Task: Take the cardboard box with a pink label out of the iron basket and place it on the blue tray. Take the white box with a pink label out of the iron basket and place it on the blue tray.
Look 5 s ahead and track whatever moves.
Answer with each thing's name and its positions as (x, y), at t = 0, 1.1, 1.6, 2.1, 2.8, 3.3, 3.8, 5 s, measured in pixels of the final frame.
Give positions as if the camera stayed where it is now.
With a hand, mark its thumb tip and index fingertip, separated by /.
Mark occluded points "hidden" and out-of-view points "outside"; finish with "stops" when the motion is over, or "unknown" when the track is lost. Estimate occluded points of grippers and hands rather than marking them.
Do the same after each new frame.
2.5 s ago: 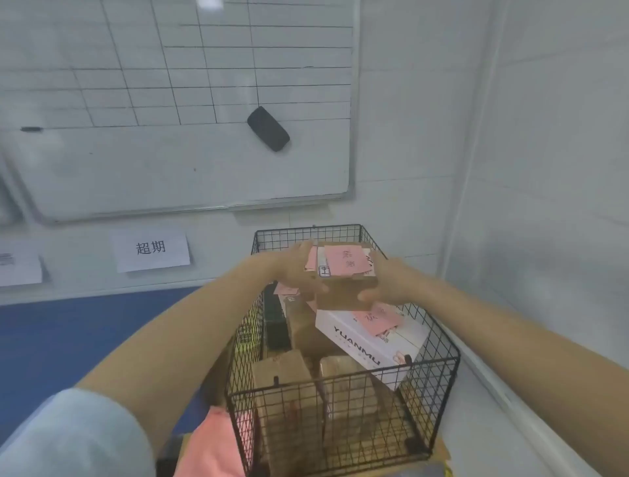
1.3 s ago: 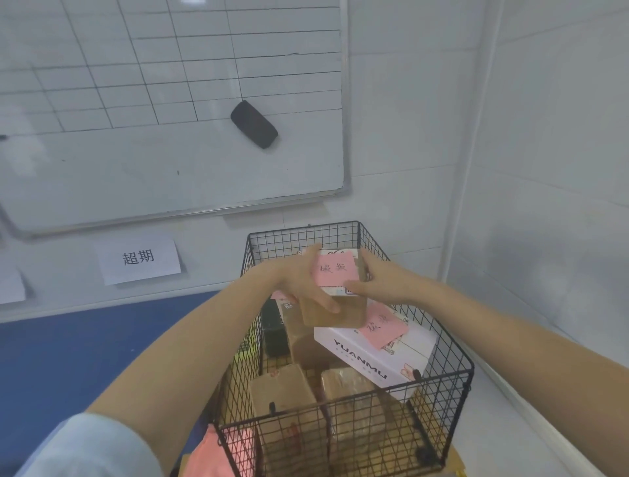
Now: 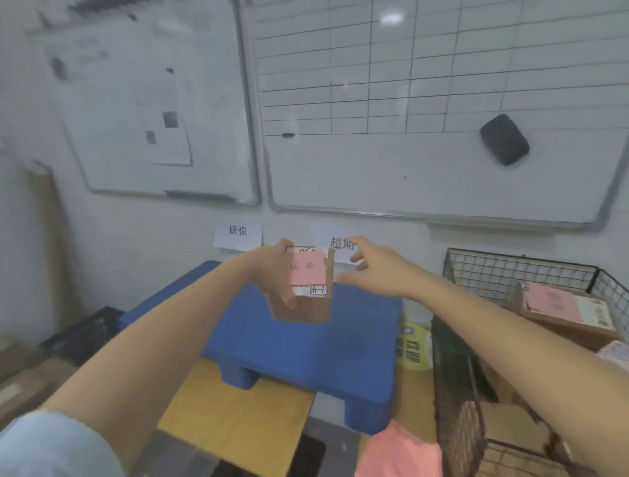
small cardboard box with pink label: (304, 283) (210, 266) (218, 265) (217, 264) (212, 260) stops
left hand: (296, 302)/(291, 245) (191, 266)/(201, 239) (197, 264)/(209, 248) (200, 258)/(209, 245) (197, 245)/(202, 231) (200, 229)/(208, 217) (300, 250)/(314, 230) (614, 385)/(610, 330)
right hand: (332, 276)/(346, 235) (199, 256)/(216, 243) (204, 259)/(218, 243) (206, 255)/(217, 246) (205, 247)/(219, 241) (211, 234)/(223, 218) (306, 251)/(329, 221) outside

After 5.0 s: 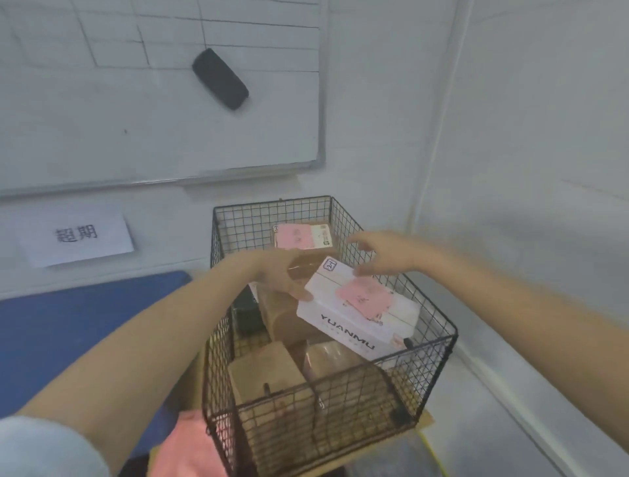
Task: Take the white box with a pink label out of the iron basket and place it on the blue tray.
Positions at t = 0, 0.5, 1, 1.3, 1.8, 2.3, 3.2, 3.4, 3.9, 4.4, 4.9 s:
white box with pink label: (358, 311) (363, 309) (331, 296) (334, 293) (313, 283) (253, 252) outside outside outside outside outside
left hand: (315, 298)/(316, 251) (327, 301)/(309, 259) (350, 310)/(295, 260) (369, 297)/(303, 263) (344, 290)/(283, 244) (288, 257)/(214, 205) outside outside outside outside outside
right hand: (352, 272)/(344, 239) (365, 306)/(347, 269) (338, 286)/(329, 264) (341, 281)/(330, 255) (340, 255)/(327, 226) (296, 215)/(280, 165) outside outside outside outside outside

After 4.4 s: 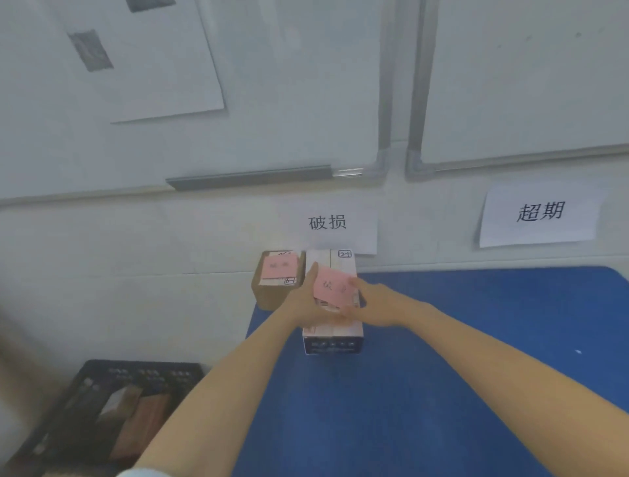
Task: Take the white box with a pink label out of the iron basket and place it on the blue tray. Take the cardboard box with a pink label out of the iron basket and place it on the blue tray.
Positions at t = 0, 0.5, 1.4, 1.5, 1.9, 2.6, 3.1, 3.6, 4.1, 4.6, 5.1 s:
white box with pink label: (332, 300) (335, 297) (329, 295) (321, 285) stops
left hand: (347, 316)/(311, 264) (340, 306)/(308, 268) (310, 267)/(292, 237) (316, 258)/(306, 228) (474, 248)/(451, 199) outside outside outside outside outside outside
right hand: (341, 307)/(347, 278) (332, 299)/(341, 277) (339, 273)/(346, 236) (343, 272)/(348, 229) (513, 261)/(514, 198) outside outside outside outside outside outside

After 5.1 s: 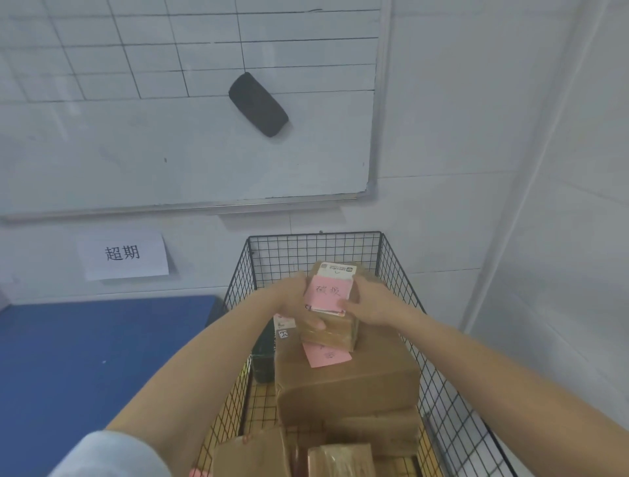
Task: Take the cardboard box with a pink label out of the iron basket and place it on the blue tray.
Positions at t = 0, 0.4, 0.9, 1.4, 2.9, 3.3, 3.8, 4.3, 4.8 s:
medium taped cardboard box with pink label: (330, 305) (329, 306) (326, 305) (318, 292) outside outside (17, 305) (32, 316) (28, 316)
left hand: (324, 327)/(312, 280) (335, 322)/(312, 264) (343, 327)/(310, 264) (330, 312)/(300, 250) outside outside outside outside outside
right hand: (337, 302)/(348, 278) (340, 307)/(340, 278) (338, 310)/(338, 276) (331, 302)/(335, 256) outside outside outside outside outside

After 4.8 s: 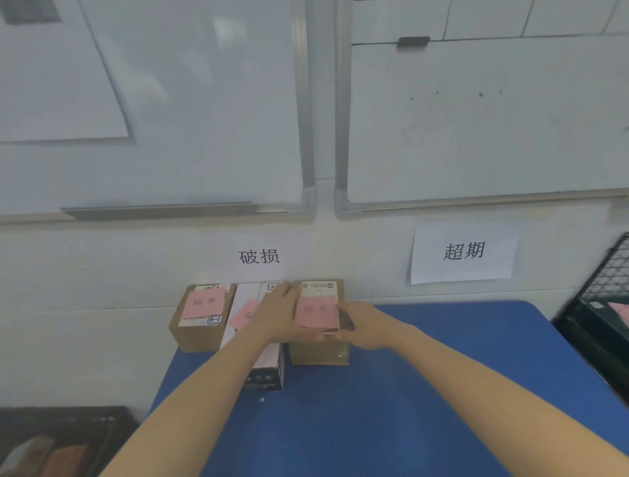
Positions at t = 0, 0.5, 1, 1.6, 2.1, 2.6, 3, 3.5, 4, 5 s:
left hand: (330, 337)/(308, 283) (321, 327)/(300, 284) (362, 290)/(341, 238) outside outside outside outside outside outside outside
right hand: (337, 334)/(326, 305) (327, 325)/(323, 301) (390, 304)/(392, 257) outside outside outside outside outside outside outside

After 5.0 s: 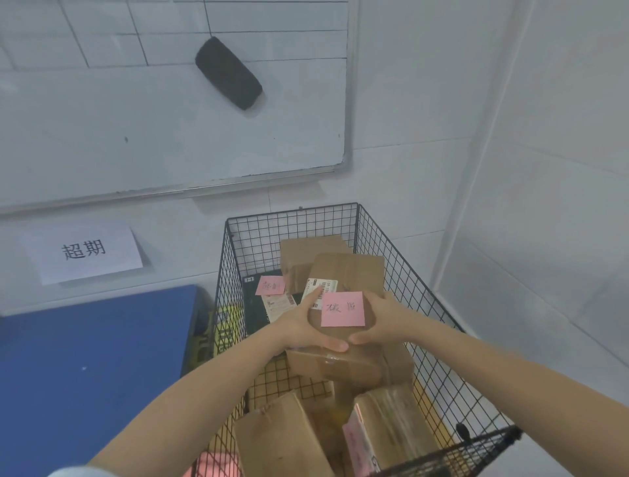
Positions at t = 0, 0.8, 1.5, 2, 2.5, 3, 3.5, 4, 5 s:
large cardboard box with pink label: (341, 317) (309, 264) (136, 255) outside outside outside outside outside outside
left hand: (348, 347)/(321, 286) (311, 300)/(276, 231) (136, 299)/(58, 221) outside outside outside outside outside outside
right hand: (345, 341)/(356, 292) (314, 289)/(331, 236) (158, 274)/(188, 187) outside outside outside outside outside outside

